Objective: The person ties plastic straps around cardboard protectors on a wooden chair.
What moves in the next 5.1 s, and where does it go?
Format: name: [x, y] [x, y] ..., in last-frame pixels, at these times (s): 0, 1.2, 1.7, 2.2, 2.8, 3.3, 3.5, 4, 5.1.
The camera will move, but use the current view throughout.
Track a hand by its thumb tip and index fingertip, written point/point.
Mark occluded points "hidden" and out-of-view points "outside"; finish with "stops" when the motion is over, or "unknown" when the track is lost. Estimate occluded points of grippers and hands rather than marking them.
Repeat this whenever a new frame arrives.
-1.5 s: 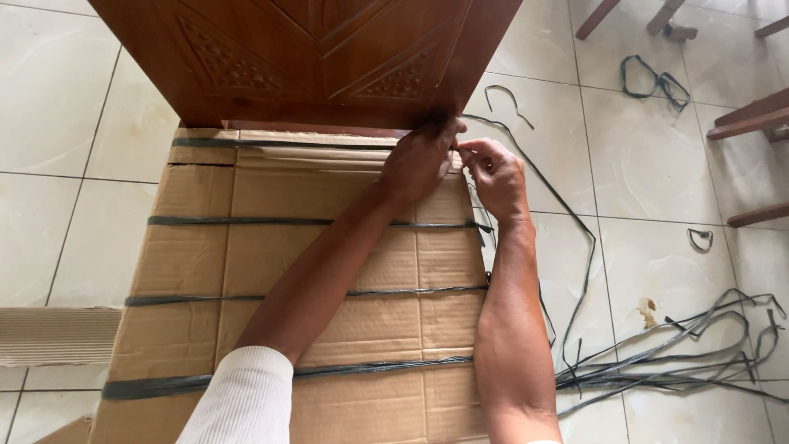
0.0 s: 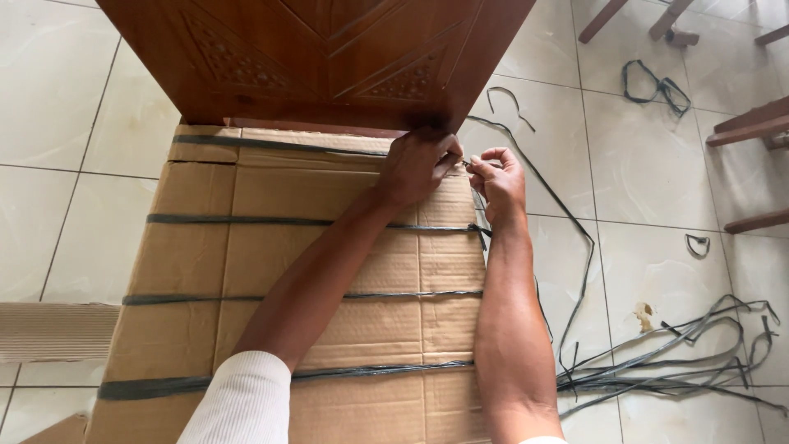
left hand: [456, 158]/[454, 153] [459, 164]/[460, 150] [462, 160]/[457, 157] [461, 162]/[456, 157] [465, 157]/[461, 155] [463, 158]/[464, 151] [462, 158]/[458, 155] [452, 160]/[454, 141] [369, 290]/[368, 279]
right hand: [474, 157]/[483, 155] [475, 160]/[465, 174] [469, 154]/[465, 163] [466, 154]/[461, 161] [460, 160]/[450, 159] [460, 158]/[453, 167] [463, 152]/[455, 164] [478, 132]/[475, 151] [487, 119]/[488, 137]

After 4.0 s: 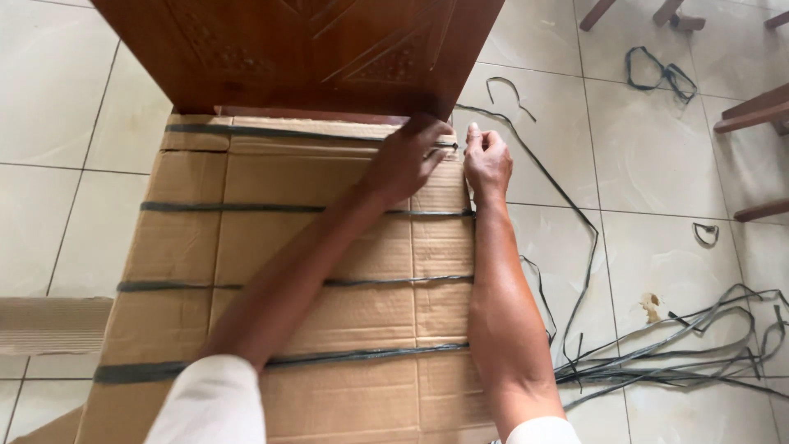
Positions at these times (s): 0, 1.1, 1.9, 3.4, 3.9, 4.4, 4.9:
dark plastic strap: hidden hidden hidden [572, 391] [558, 386] [539, 398] [516, 411]
left hand: [444, 153]/[446, 134] [363, 285]/[362, 274] [376, 282]/[373, 271] [427, 435]/[433, 404] [428, 436]/[432, 409] [460, 420]/[465, 392] [452, 403]/[457, 396]
right hand: [472, 125]/[471, 144] [479, 111]/[481, 129] [584, 348]/[579, 360] [497, 400]/[513, 405] [501, 403]/[503, 403] [488, 392]/[481, 383] [477, 405]/[467, 396]

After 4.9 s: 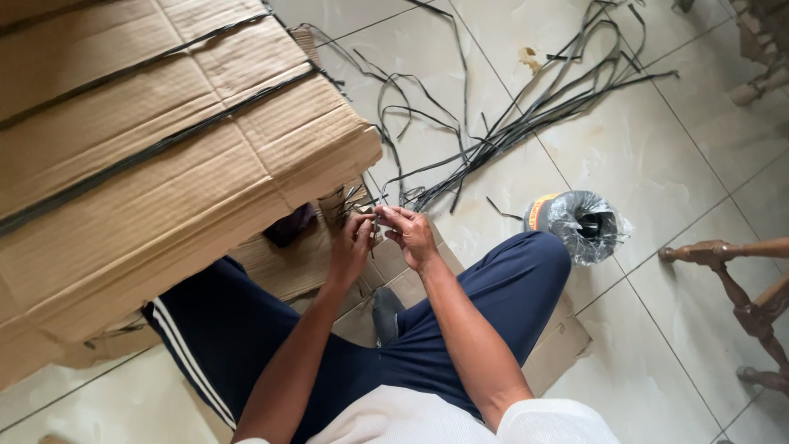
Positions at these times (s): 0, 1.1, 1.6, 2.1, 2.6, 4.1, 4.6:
dark plastic strap: [425, 197] [422, 202] [376, 232] [187, 308] outside [66, 263] [88, 260]
left hand: [368, 222]/[374, 219] [355, 227]/[352, 225] [269, 254]/[270, 250] [80, 353]/[89, 348] outside [224, 182]/[219, 181] [303, 161]/[302, 156]
right hand: [389, 210]/[379, 210] [364, 216]/[362, 209] [282, 255]/[281, 251] [205, 306]/[198, 301] [271, 239]/[260, 227] [371, 165]/[369, 166] [384, 126]/[381, 130]

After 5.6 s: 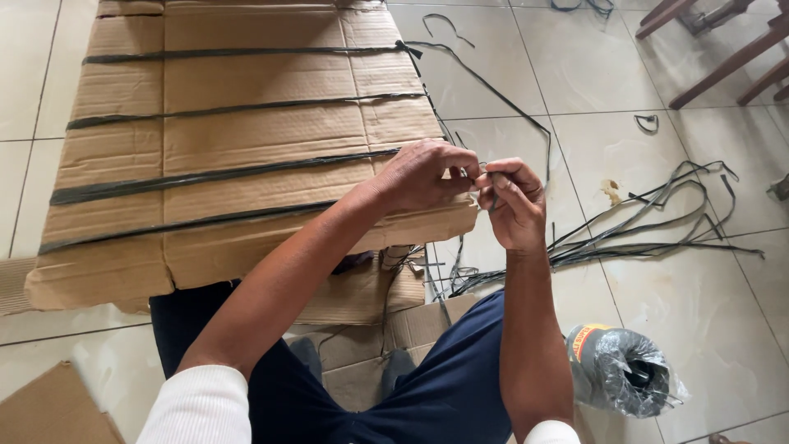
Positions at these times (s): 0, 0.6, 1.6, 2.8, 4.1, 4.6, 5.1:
dark plastic strap: [259, 213] [256, 214] [254, 216] [251, 217] [274, 223] [264, 223] [262, 220]
left hand: [473, 187]/[474, 177] [473, 178]/[470, 172] [474, 172]/[473, 166] [475, 165]/[471, 165] unknown
right hand: [501, 178]/[493, 169] [475, 188]/[470, 182] [472, 185]/[474, 183] [455, 196]/[455, 190] [468, 194]/[468, 194] [466, 199]/[468, 196] [484, 184]/[491, 181]

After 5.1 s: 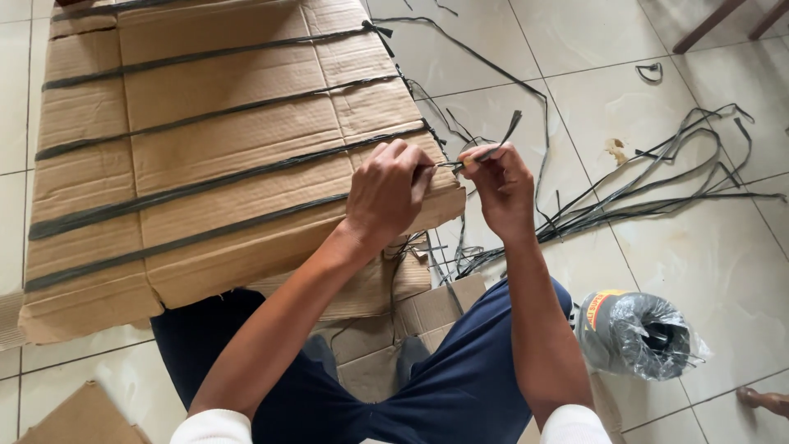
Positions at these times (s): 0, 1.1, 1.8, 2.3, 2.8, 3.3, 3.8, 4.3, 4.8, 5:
dark plastic strap: [244, 223] [234, 225] stops
left hand: [433, 169]/[425, 167] [440, 165]/[434, 164] [429, 174]/[429, 160] [430, 167]/[430, 161] [434, 169]/[432, 165] [439, 183]/[443, 170] [453, 181]/[447, 168] [446, 172]/[436, 170] [440, 168]/[425, 170] [440, 168]/[422, 169]
right hand: [467, 162]/[474, 158] [452, 168]/[460, 167] [450, 164]/[458, 159] [445, 173]/[442, 161] [446, 172]/[450, 172] [454, 168]/[447, 178] [458, 165]/[450, 170] [461, 152]/[459, 155] [460, 151]/[455, 162] [452, 155]/[454, 177]

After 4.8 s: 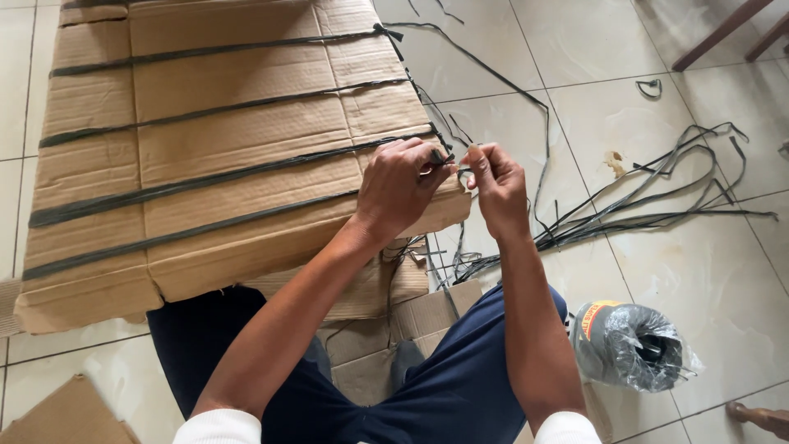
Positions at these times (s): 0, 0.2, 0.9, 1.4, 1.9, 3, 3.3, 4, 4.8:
left hand: [455, 166]/[439, 168] [454, 166]/[436, 167] [452, 170]/[437, 167] [454, 173]/[449, 170] [460, 157]/[449, 153] [458, 154]/[444, 153] [457, 153]/[445, 152] [456, 156]/[439, 151] [457, 153]/[439, 146]
right hand: [473, 150]/[467, 161] [465, 154]/[465, 176] [465, 143]/[465, 171] [459, 150]/[451, 163] [458, 158]/[442, 160] [482, 154]/[471, 167] [475, 161]/[464, 168] [488, 142]/[476, 156] [481, 141]/[475, 152]

